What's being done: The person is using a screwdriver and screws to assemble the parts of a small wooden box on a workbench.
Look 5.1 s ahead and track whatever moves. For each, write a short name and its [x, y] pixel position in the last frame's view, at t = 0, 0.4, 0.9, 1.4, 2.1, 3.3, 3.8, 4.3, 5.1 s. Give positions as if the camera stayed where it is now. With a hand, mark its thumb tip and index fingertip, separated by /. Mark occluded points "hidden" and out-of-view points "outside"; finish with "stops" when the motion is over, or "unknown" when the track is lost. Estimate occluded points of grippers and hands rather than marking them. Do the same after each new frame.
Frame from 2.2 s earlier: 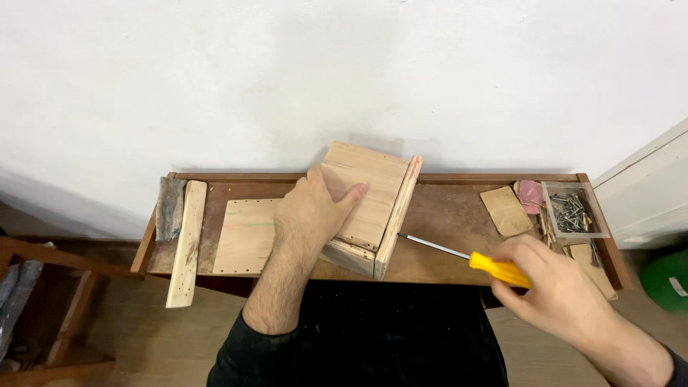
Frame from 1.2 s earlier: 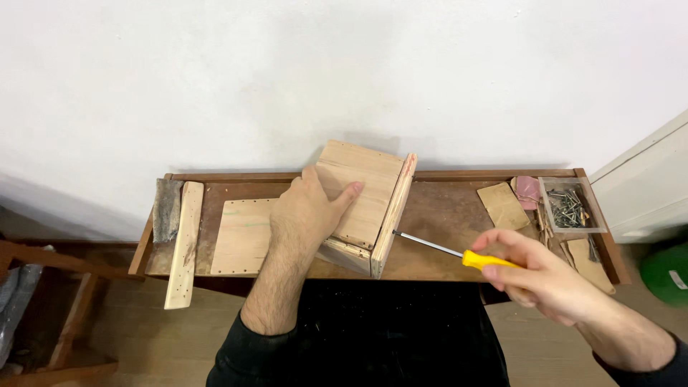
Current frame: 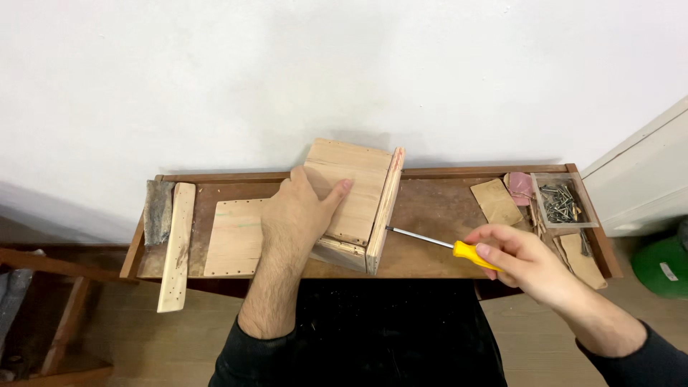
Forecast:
yellow-handled screwdriver: [458, 248] [458, 250] [460, 247] [456, 247] [461, 250] [469, 193] [467, 190] [470, 186] [470, 183]
right hand: [479, 248]/[465, 245] [473, 262]/[484, 245] [478, 256]/[486, 243] [472, 251]/[478, 261] [480, 264]/[476, 248] [484, 217]/[495, 193] [486, 193]/[481, 184] [496, 179]/[477, 182] [502, 203]/[513, 181]

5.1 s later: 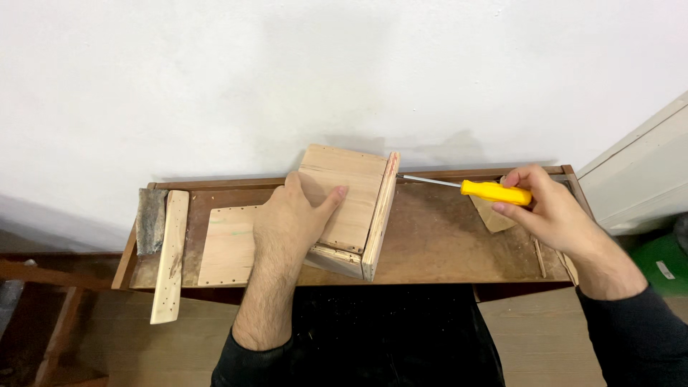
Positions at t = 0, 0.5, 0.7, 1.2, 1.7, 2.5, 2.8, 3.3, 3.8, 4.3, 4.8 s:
yellow-handled screwdriver: [466, 187] [465, 189] [467, 185] [465, 186] [464, 190] [466, 238] [467, 249] [467, 245] [445, 241] [449, 237] [447, 229]
partly assembled wooden box: [345, 212] [345, 212] [345, 212] [345, 211] [345, 211] [339, 212] [343, 214] [321, 229] [328, 225] [340, 222] [346, 230]
left hand: [344, 188]/[303, 194] [343, 188]/[304, 195] [344, 188]/[304, 196] [344, 188]/[303, 194] [344, 187]/[303, 193] [297, 262]/[274, 190] [325, 264]/[305, 225] [356, 265]/[326, 252] [390, 247]/[385, 241] [380, 261]/[386, 255] [402, 262]/[413, 209]
right hand: [498, 208]/[509, 186] [505, 209]/[508, 190] [505, 200]/[507, 181] [507, 206]/[508, 187] [506, 181]/[500, 217] [510, 238]/[508, 256] [512, 247]/[516, 269] [506, 246]/[502, 248] [470, 261]/[477, 246] [469, 257]/[474, 241] [497, 239]/[505, 224]

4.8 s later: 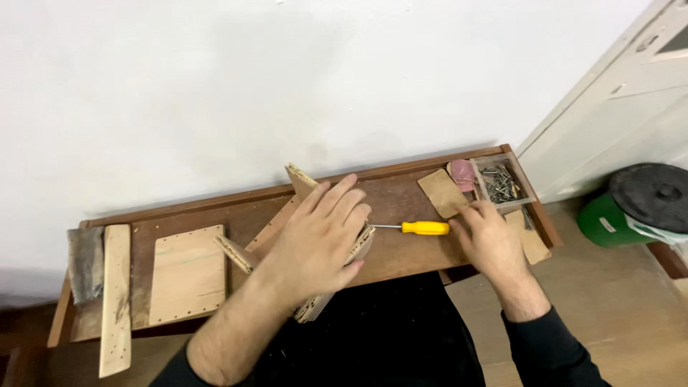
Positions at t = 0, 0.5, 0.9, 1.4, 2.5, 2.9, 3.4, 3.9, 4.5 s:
right hand: [451, 224]/[457, 209] [497, 175]/[496, 172] [504, 164]/[497, 163] [393, 241]/[389, 237] [377, 235]/[378, 234] [383, 245]/[382, 240] [376, 242]/[380, 239] [372, 232]/[377, 230] [380, 237]/[381, 238]

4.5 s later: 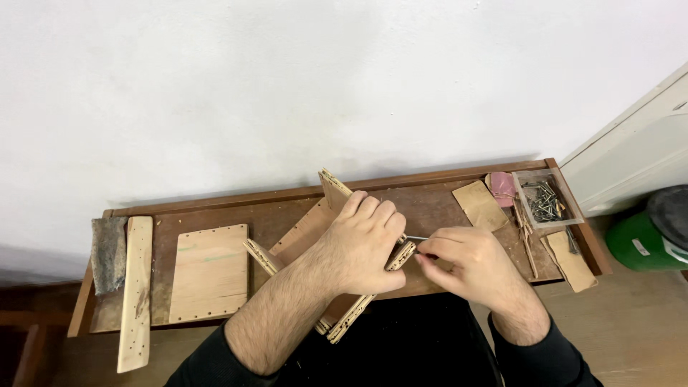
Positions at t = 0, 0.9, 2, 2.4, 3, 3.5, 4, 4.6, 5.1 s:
yellow-handled screwdriver: [428, 239] [428, 239] [488, 268] [486, 266] [477, 266] [478, 260] [480, 255] [482, 260] [491, 251]
small metal screw: [416, 253] hidden [411, 234] [410, 230] [409, 227] [408, 226] [408, 225] [409, 226] hidden
left hand: [396, 274]/[391, 236] [399, 267]/[390, 235] [392, 249]/[382, 224] stops
right hand: [419, 255]/[421, 257] [412, 248]/[421, 229] [514, 291]/[515, 270] [510, 290]/[512, 268] [496, 302]/[514, 272] [516, 288]/[524, 262] [525, 276]/[521, 255] [517, 294]/[528, 265] [517, 281]/[525, 257]

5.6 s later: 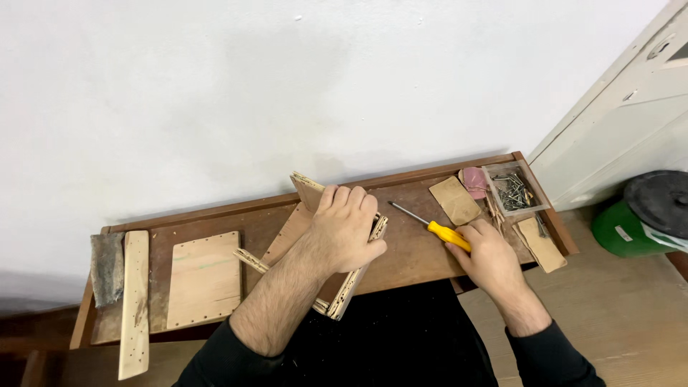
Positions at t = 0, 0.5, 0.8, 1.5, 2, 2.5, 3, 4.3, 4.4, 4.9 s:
yellow-handled screwdriver: [432, 227] [432, 222] [432, 222] [432, 222] [432, 222] [432, 222] [432, 222] [431, 222] [430, 221] [446, 230]
right hand: [449, 246]/[457, 233] [525, 198]/[526, 192] [502, 190]/[506, 186] [504, 185]/[506, 182] [468, 192]/[472, 189] [397, 238]/[393, 237] [388, 236]/[390, 232] [427, 237]/[427, 219] [441, 247]/[446, 224] [455, 243]/[456, 232]

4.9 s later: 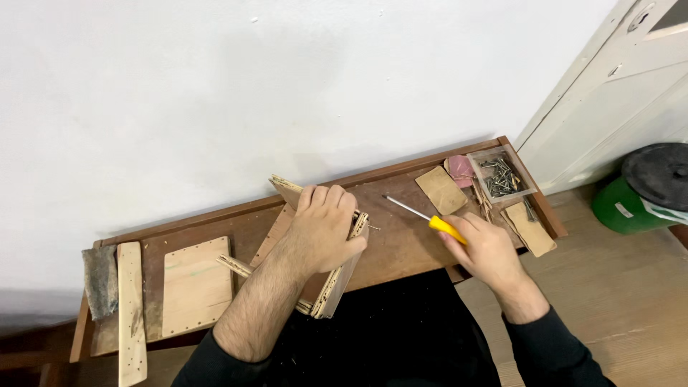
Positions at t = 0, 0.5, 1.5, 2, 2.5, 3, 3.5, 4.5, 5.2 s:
yellow-handled screwdriver: [433, 221] [444, 247] [448, 250] [443, 249] [441, 254] [436, 253] [432, 251] [431, 242] [430, 241]
right hand: [444, 234]/[443, 222] [450, 252]/[451, 242] [455, 258]/[461, 246] [450, 256]/[455, 244] [464, 275]/[471, 265] [454, 282]/[470, 257] [461, 247]/[450, 271] [468, 240]/[450, 240] [460, 264]/[465, 244]

